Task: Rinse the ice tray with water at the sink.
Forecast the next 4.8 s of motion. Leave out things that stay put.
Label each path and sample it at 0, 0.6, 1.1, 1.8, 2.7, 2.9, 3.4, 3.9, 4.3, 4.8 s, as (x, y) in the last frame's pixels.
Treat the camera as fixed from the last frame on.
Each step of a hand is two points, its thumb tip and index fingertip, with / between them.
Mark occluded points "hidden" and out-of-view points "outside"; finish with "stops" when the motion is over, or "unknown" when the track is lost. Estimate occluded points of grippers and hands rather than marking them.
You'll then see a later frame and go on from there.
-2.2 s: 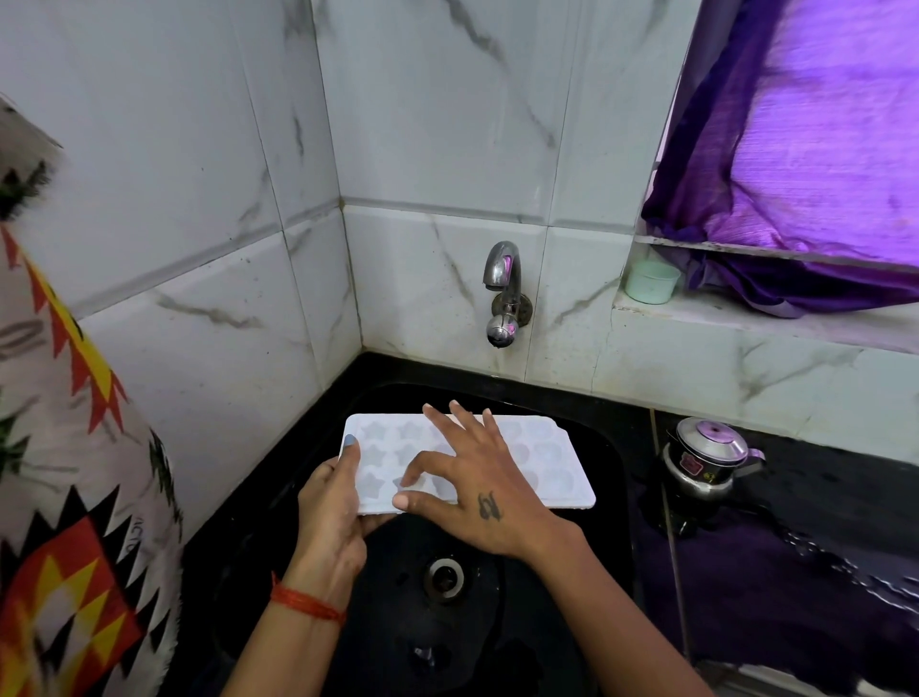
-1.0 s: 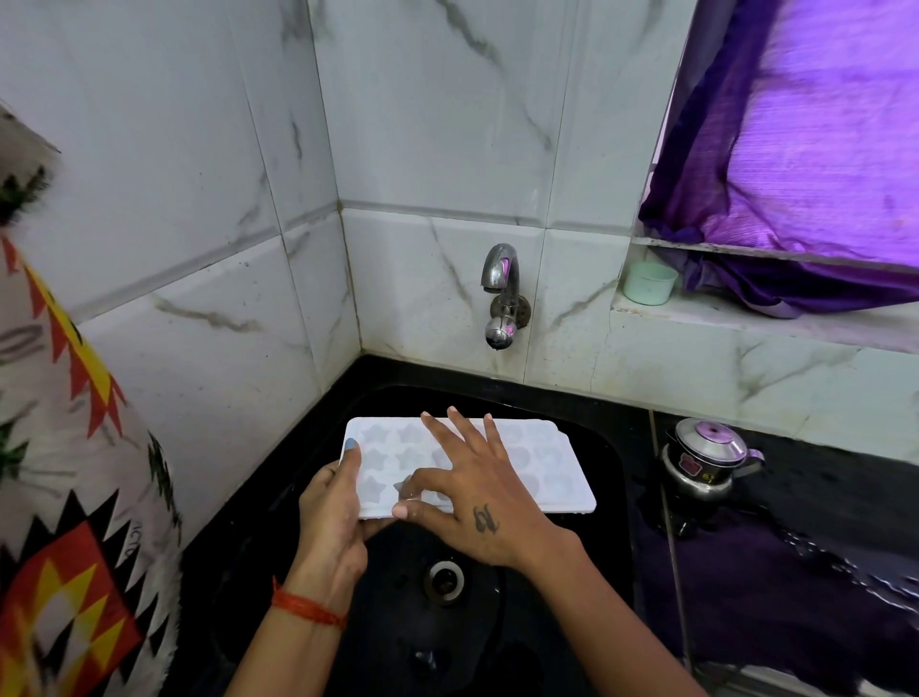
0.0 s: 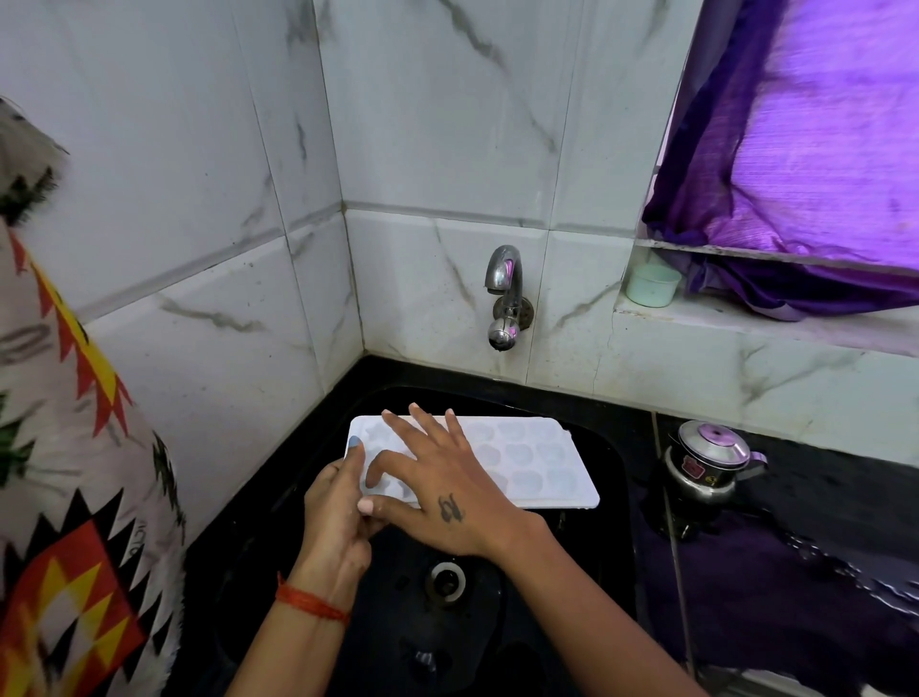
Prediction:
left hand: (360, 433)/(378, 448) (362, 434)/(379, 449) (362, 436)/(378, 454) (364, 436)/(381, 451) (342, 438)/(376, 444) stops
right hand: (357, 495)/(366, 476) (364, 501)/(356, 488) (365, 504)/(362, 491) (365, 506)/(364, 491) (503, 447)/(539, 407) (485, 452)/(521, 409) (420, 464)/(449, 414) (376, 476)/(370, 433) (381, 499)/(358, 476) (435, 499)/(417, 483)

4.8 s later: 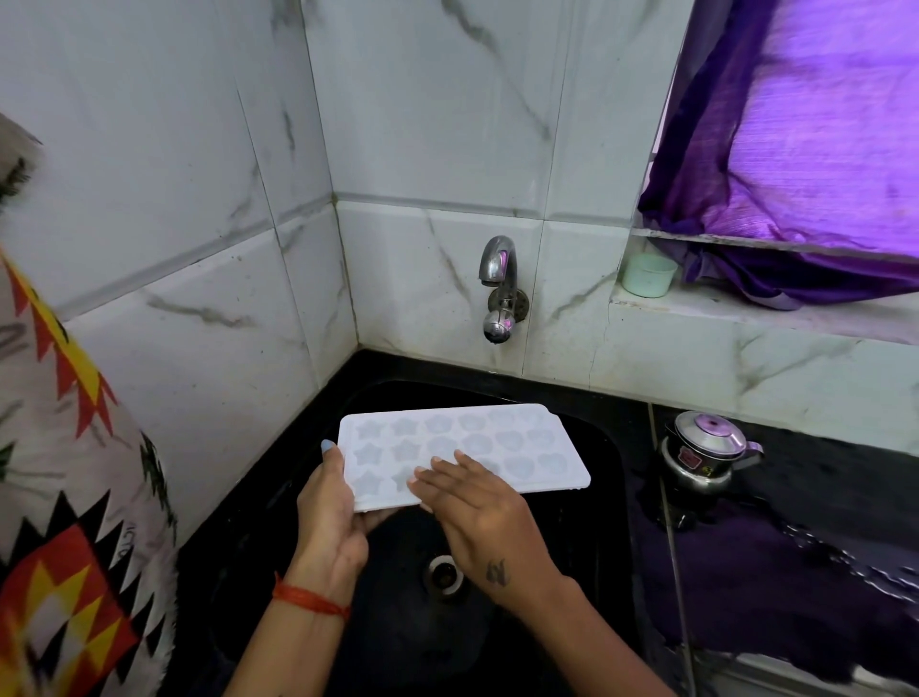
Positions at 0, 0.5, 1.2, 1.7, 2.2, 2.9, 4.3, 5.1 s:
left hand: (333, 435)/(369, 441) (329, 433)/(363, 440) (336, 436)/(367, 439) (341, 435)/(372, 439) (343, 436)/(372, 437) (337, 436)/(369, 441) (348, 442)/(380, 445) (390, 492)/(402, 493)
right hand: (431, 495)/(412, 479) (510, 469)/(503, 448) (498, 441)/(532, 404) (443, 444)/(475, 402) (385, 462)/(391, 417) (375, 489)/(355, 467) (562, 459)/(552, 457) (562, 439)/(562, 422)

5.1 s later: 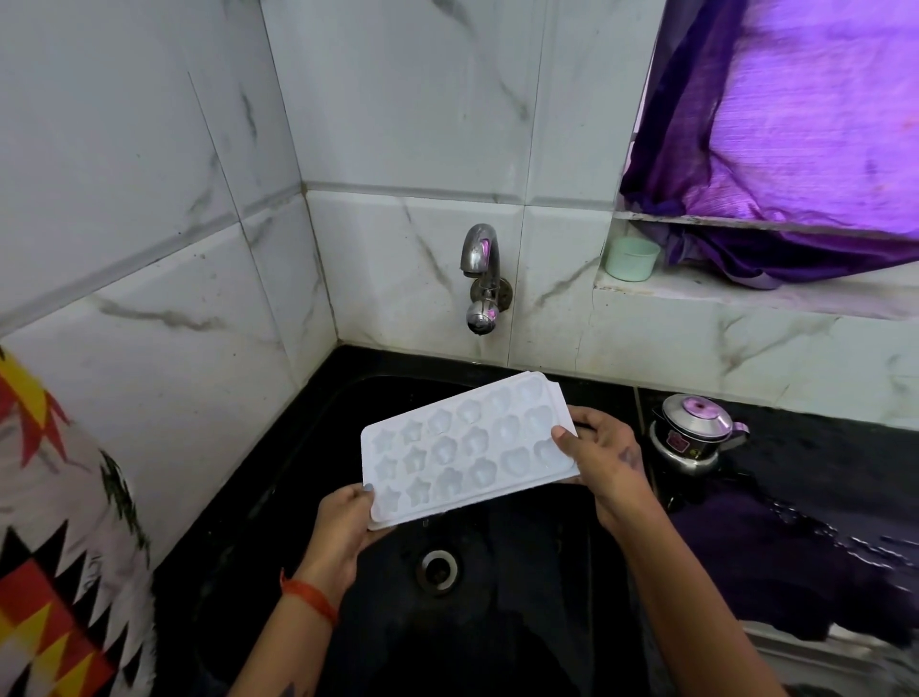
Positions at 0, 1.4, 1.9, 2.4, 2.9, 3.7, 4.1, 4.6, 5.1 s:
white plastic ice tray: (465, 447) (447, 451) (446, 480) (462, 505) (460, 518) (466, 542) (503, 554) (621, 609) (791, 675)
left hand: (378, 495)/(391, 495) (380, 503)/(373, 466) (378, 524)/(365, 484) (386, 551)/(374, 511) (389, 568)/(372, 526) (398, 584)/(360, 534) (423, 588)/(388, 537) (527, 630)/(500, 577) (684, 679)/(653, 607)
right hand: (553, 431)/(552, 414) (533, 454)/(531, 420) (532, 487)/(526, 454) (552, 507)/(543, 479) (549, 515)/(546, 502) (558, 544)/(565, 545) (597, 562)/(601, 535) (731, 609)/(719, 568) outside/(902, 665)

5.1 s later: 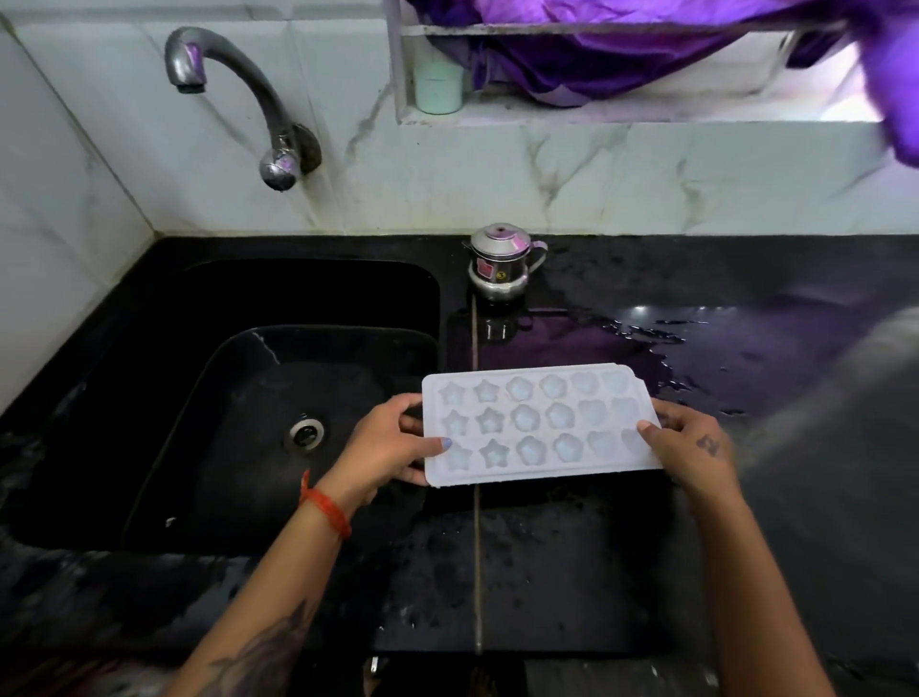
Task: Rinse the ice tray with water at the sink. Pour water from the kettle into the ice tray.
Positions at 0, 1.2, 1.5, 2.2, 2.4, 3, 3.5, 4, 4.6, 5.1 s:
white plastic ice tray: (540, 424) (582, 436) stops
small steel kettle with lid: (500, 260) (500, 260) (500, 260) (499, 257) (499, 258) (504, 264) (525, 297) (575, 340) (587, 373) (582, 376)
left hand: (449, 444)/(438, 401) (489, 377)/(450, 344) (504, 326)/(450, 282) (522, 289)/(456, 252) (521, 285)/(472, 253) (517, 292)/(486, 259) (542, 325)/(511, 289) (601, 375)/(550, 335) (616, 403)/(581, 382) (605, 407)/(578, 387)
right hand: (640, 425)/(632, 402) (654, 361)/(674, 352) (605, 297)/(628, 287) (521, 235)/(540, 237) (512, 241)/(528, 250) (514, 255)/(536, 266) (539, 278)/(568, 303) (596, 314)/(626, 338) (595, 343)/(646, 356) (573, 346)/(630, 353)

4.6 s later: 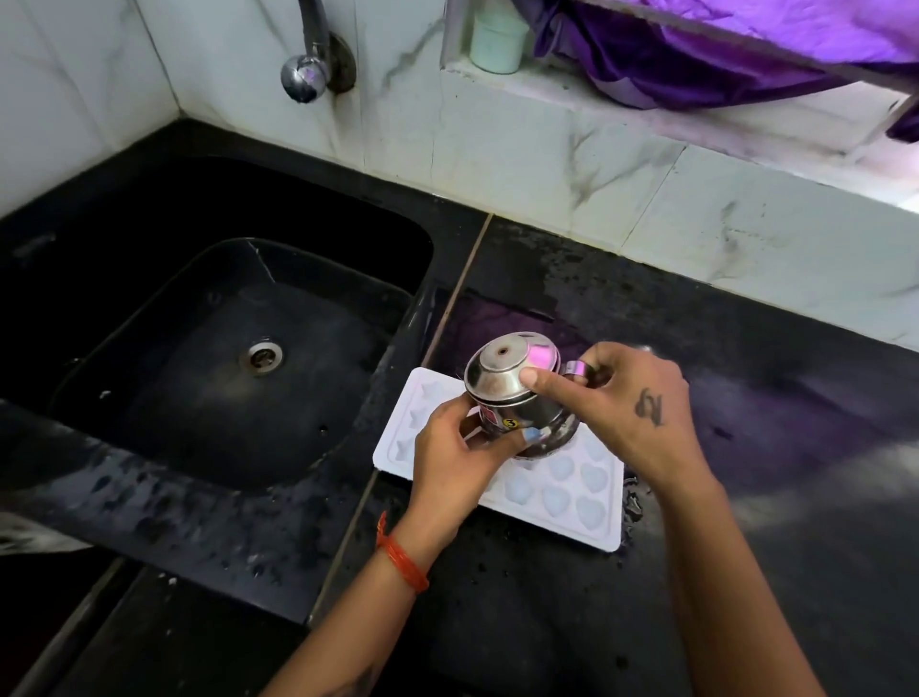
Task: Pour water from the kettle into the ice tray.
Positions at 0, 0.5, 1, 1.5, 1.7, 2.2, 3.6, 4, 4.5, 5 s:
small steel kettle with lid: (518, 391) (510, 392) (520, 388) (549, 402) (552, 405) (560, 407) (605, 423) (627, 434) (641, 438) (654, 440)
left hand: (537, 433)/(515, 399) (525, 433)/(510, 402) (536, 429)/(503, 384) (564, 447)/(536, 408) (568, 452)/(542, 417) (576, 453)/(550, 414) (617, 472)/(588, 434) (636, 486)/(612, 444) (647, 491)/(626, 452) (662, 493)/(637, 446)
right hand: (526, 362)/(581, 395) (501, 358)/(564, 386) (534, 364)/(579, 400) (550, 370)/(608, 405) (547, 369)/(611, 406) (573, 382)/(618, 419) (625, 398)/(661, 435) (643, 400)/(680, 441) (649, 403)/(694, 442) (686, 418)/(708, 452)

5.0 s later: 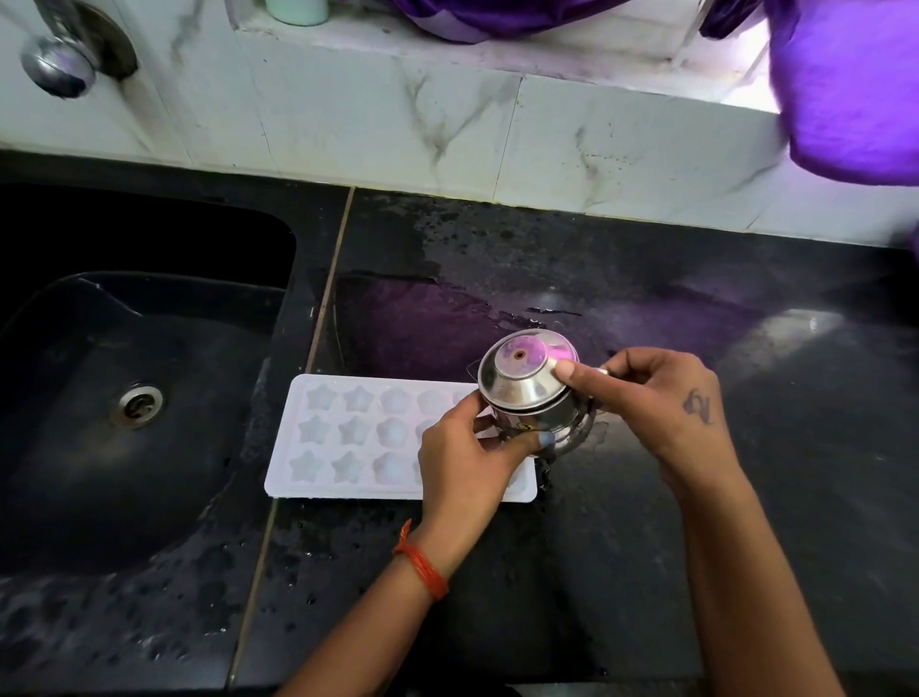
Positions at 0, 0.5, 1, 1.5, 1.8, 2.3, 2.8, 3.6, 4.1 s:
small steel kettle with lid: (533, 389) (555, 396) (560, 395) (577, 397) (590, 403) (595, 405) (591, 400) (437, 396) (388, 403)
left hand: (555, 435)/(524, 397) (573, 440)/(546, 404) (577, 439)/(550, 406) (592, 439)/(559, 398) (607, 444)/(574, 412) (612, 450)/(584, 419) (609, 438)/(571, 412) (463, 436)/(428, 409) (421, 441)/(400, 422)
right hand: (554, 361)/(584, 386) (563, 362)/(604, 392) (567, 367)/(607, 392) (602, 370)/(627, 401) (604, 369)/(637, 396) (607, 371)/(646, 399) (618, 372)/(643, 399) (445, 361)/(481, 381) (365, 366)/(413, 382)

